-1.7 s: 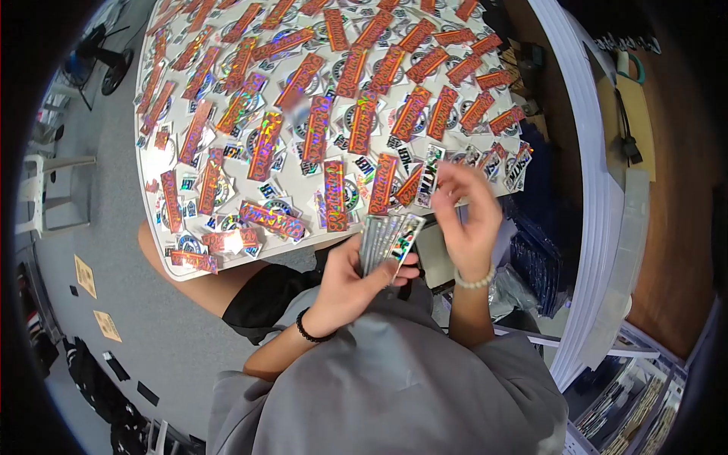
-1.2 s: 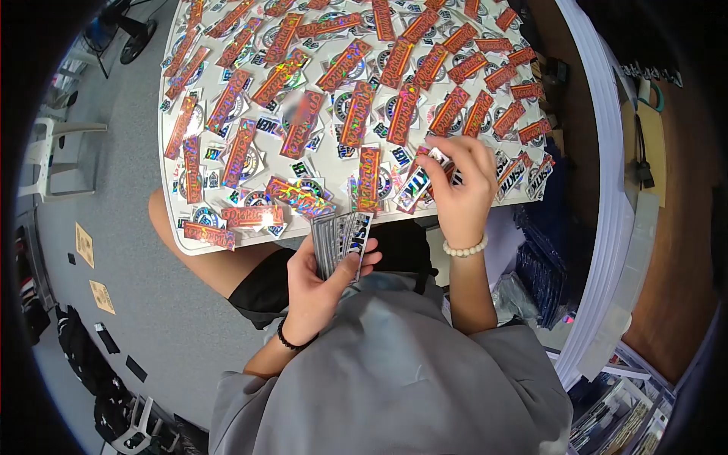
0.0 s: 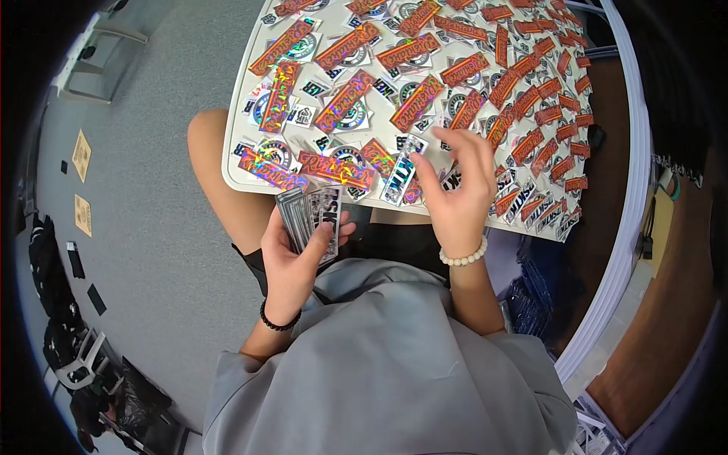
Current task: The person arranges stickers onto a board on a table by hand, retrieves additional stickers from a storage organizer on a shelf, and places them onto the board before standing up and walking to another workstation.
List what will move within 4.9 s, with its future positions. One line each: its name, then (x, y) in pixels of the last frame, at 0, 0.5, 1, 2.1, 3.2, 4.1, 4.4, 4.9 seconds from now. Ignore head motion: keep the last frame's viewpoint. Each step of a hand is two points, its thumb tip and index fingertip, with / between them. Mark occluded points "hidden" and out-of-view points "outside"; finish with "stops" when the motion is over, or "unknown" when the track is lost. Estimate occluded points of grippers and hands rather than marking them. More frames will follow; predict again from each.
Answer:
stack of BSKTM stickers: (309, 220) (273, 233) (260, 245) (215, 224) (217, 201) (307, 180) (360, 187) (379, 192)
holographic BSKTM sticker: (326, 220) (350, 172) hidden (340, 168) stops
holographic BSKTM sticker: hidden (292, 231) (300, 213) (277, 174) stops
holographic BSKTM sticker: hidden hidden hidden (238, 211) (347, 103) stops
holographic BSKTM sticker: hidden hidden hidden hidden (272, 163) (404, 107) stops
holographic BSKTM sticker: hidden hidden hidden hidden hidden (357, 169) (447, 149) (455, 122)
left hand: (328, 224)/(316, 196) (283, 226)/(280, 210) (281, 235)/(264, 217) (214, 211)/(214, 191) (234, 187)/(223, 169) (344, 176)/(325, 151) (391, 186)/(377, 159) (416, 198)/(401, 172)
right hand: (422, 161)/(438, 139) (352, 163)/(357, 140) (286, 198)/(281, 176) (247, 96)/(238, 75) (348, 67)/(346, 51) (437, 91)/(443, 69) (472, 131)/(476, 112) (485, 146)/(498, 129)

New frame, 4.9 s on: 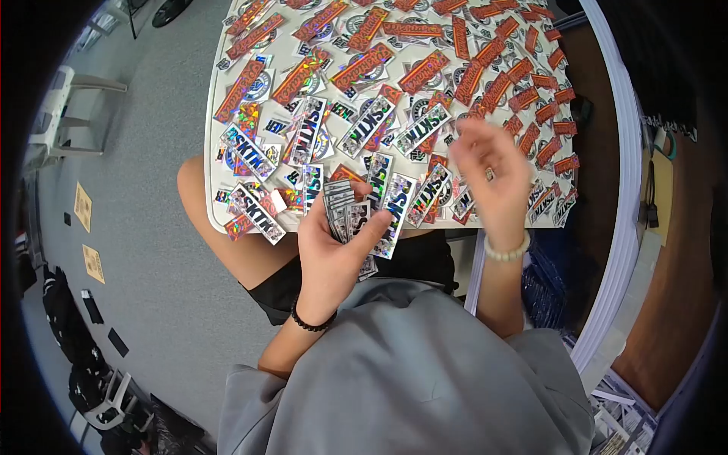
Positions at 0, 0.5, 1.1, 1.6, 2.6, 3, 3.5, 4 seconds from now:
stack of BSKTM stickers: (349, 218) (372, 225) (409, 255) (411, 248) (423, 243) (412, 248) (421, 254) (427, 258)
holographic BSKTM sticker: (394, 215) (459, 133) stops
holographic BSKTM sticker: hidden hidden (404, 253) (448, 257) (528, 145) stops
holographic BSKTM sticker: hidden hidden hidden hidden (488, 223) (550, 157) (556, 157) (556, 157)
holographic BSKTM sticker: hidden hidden hidden hidden (452, 251) (432, 253) (520, 201) (576, 171)
left hand: (386, 218)/(369, 194) (382, 221)/(383, 184) (406, 237)/(422, 209) (435, 249)/(430, 226) (451, 248)/(440, 223) (436, 249)/(429, 223) (445, 249)/(436, 220) (452, 261)/(446, 236)
right hand: (450, 151)/(462, 130) (488, 129)/(506, 111) (527, 139)/(534, 130) (481, 224)/(484, 210) (502, 208)/(509, 184) (560, 146)/(569, 136) (543, 191)/(549, 177) (553, 191)/(561, 178)

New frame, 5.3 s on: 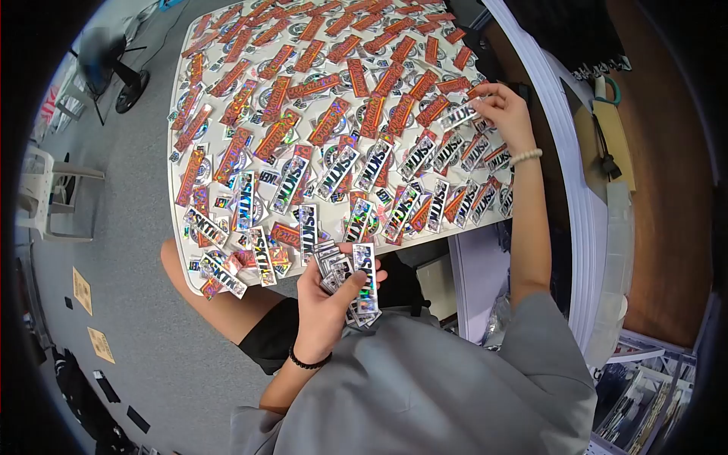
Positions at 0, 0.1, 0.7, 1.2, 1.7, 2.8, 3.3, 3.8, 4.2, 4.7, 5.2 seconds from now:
stack of BSKTM stickers: (346, 280) (342, 284) (330, 285) (327, 290) (329, 296) (308, 297) (305, 298) (294, 301) (284, 294) (249, 306) (252, 314)
holographic BSKTM sticker: (461, 115) (459, 112) (444, 108) (423, 103) hidden hidden hidden hidden hidden hidden hidden
holographic BSKTM sticker: (364, 278) (364, 280) (397, 158) (445, 112) hidden hidden hidden hidden hidden hidden hidden
holographic BSKTM sticker: hidden hidden hidden (345, 285) (411, 114) (361, 120) (361, 120) hidden hidden hidden hidden
holographic BSKTM sticker: hidden hidden hidden hidden hidden (394, 120) (362, 125) (362, 125) (362, 125) hidden hidden
holographic BSKTM sticker: hidden hidden hidden hidden hidden (319, 300) (329, 257) (307, 134) (307, 134) hidden hidden
holographic BSKTM sticker: hidden hidden hidden hidden hidden hidden hidden (317, 289) (315, 265) (291, 134) (287, 136)
left hand: (362, 275)/(355, 250) (362, 279)/(352, 253) (338, 271)/(336, 248) (343, 276)/(339, 255) (331, 286)/(337, 260) (301, 281)/(306, 259) (306, 282)/(305, 257) (291, 295)/(297, 270) (292, 285)/(287, 260) (252, 301)/(245, 276) (247, 313)/(233, 282)
right hand: (472, 105)/(475, 93) (472, 98)/(481, 86) (411, 142)/(407, 124) (378, 184)/(379, 167) (414, 94)/(414, 90) (384, 92)/(388, 78) (305, 223)/(296, 205) (330, 94)/(340, 78) (295, 256)/(281, 237) (279, 127)/(284, 111) (260, 215)/(253, 201)

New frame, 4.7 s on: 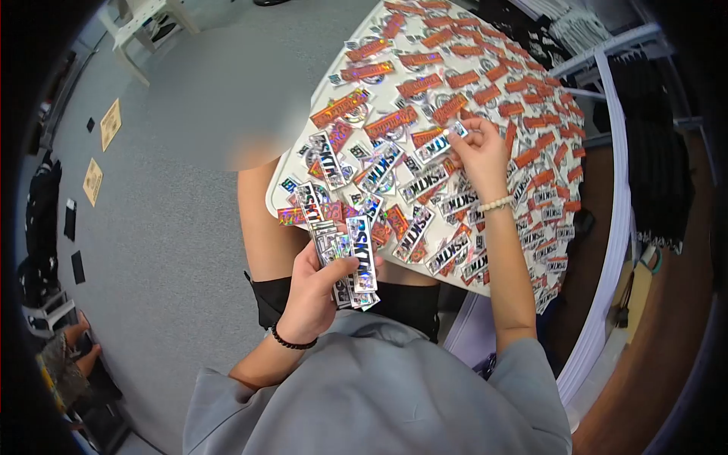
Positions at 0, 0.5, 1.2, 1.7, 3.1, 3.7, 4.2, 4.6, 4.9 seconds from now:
stack of BSKTM stickers: (345, 262) (339, 270) (239, 210) (318, 76) (299, 81) (335, 57) (341, 27) (418, 67) (437, 69)
holographic BSKTM sticker: (439, 143) (442, 144) (447, 146) (393, 127) stops
holographic BSKTM sticker: (362, 253) (364, 252) (266, 180) (343, 107) (369, 72) stops
holographic BSKTM sticker: hidden hidden hidden hidden hidden (336, 64) (368, 69) hidden hidden
holographic BSKTM sticker: hidden hidden hidden hidden hidden hidden hidden (426, 84) (482, 111)
left hand: (355, 260)/(357, 233) (344, 267)/(344, 231) (259, 188)/(251, 162) (340, 101)/(326, 85) (306, 75)/(324, 64) (353, 61)/(348, 61) (361, 54)/(338, 38) (446, 71)/(440, 72) (458, 83)/(446, 76)
right hand: (450, 135)/(459, 126) (425, 198)/(424, 182) (448, 151)/(464, 127) (409, 110)/(435, 85) (368, 75)/(373, 68) (434, 76)/(442, 68) (453, 77)/(460, 75) (463, 77)/(465, 73) (504, 109)/(507, 106)

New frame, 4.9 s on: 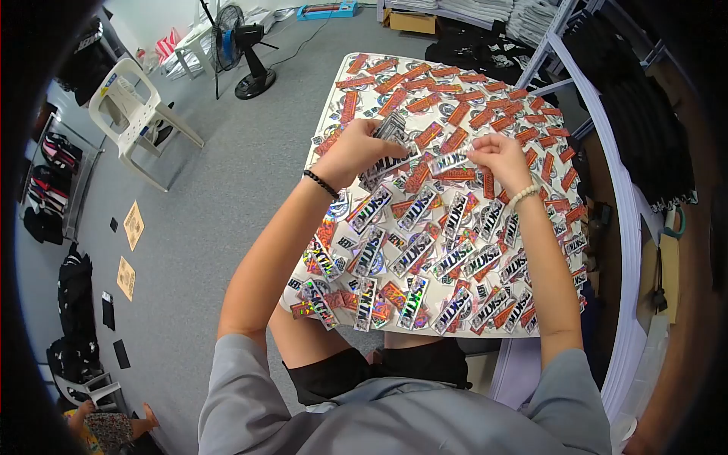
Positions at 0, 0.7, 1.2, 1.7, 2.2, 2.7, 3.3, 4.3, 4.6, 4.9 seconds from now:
stack of BSKTM stickers: (387, 146) (428, 159) (462, 213) (430, 155) (415, 157) (455, 154) (472, 153) (506, 170) (501, 159) (524, 182)
holographic BSKTM sticker: hidden hidden (468, 219) (510, 182) (516, 197) (517, 182) (501, 182) (514, 183) stops
holographic BSKTM sticker: hidden hidden hidden hidden hidden hidden hidden (540, 173) (549, 196) (536, 197)
left hand: (408, 152)/(399, 147) (439, 163)/(440, 161) (482, 210)/(478, 208) (441, 175)/(429, 162) (419, 172)/(411, 156) (466, 157)/(471, 154) (483, 174)/(466, 156) (524, 167)/(517, 169) (512, 161)/(509, 161) (520, 180)/(519, 175)
right hand: (467, 153)/(471, 148) (472, 174)/(473, 163) (511, 199)/(510, 195) (525, 180)/(525, 171) (534, 198)/(534, 188) (533, 179)/(537, 173) (510, 174)/(515, 165) (551, 175)/(552, 162) (557, 194)/(561, 184) (546, 195)/(551, 185)

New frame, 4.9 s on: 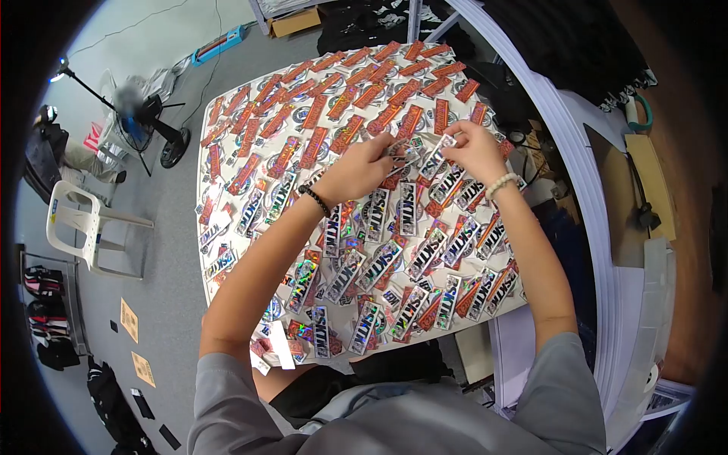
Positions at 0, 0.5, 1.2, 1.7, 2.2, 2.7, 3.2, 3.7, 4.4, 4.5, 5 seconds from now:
stack of BSKTM stickers: (397, 156) (382, 147) (352, 138) (358, 141) (402, 154) (402, 170) (375, 197) (367, 200) (358, 199) (362, 199) (358, 210)
holographic BSKTM sticker: hidden hidden hidden hidden (444, 145) (470, 155) stops
left hand: (388, 158)/(391, 150) (376, 157)/(386, 142) (352, 150)/(362, 144) (361, 153)/(370, 145) (428, 162)/(421, 155) (419, 166)/(414, 160) (399, 171)/(401, 177) (389, 177)/(393, 184) (377, 175)/(385, 181) (380, 175)/(389, 180) (363, 195)/(379, 185)
right hand: (446, 152)/(450, 137) (440, 162)/(445, 132) (426, 163)/(426, 141) (449, 153)/(444, 149) (449, 144)/(444, 129) (473, 141)/(484, 126) (512, 144)/(513, 132) (500, 144)/(504, 122) (498, 137)/(500, 127) (492, 145)/(490, 135) (467, 137)/(467, 129)

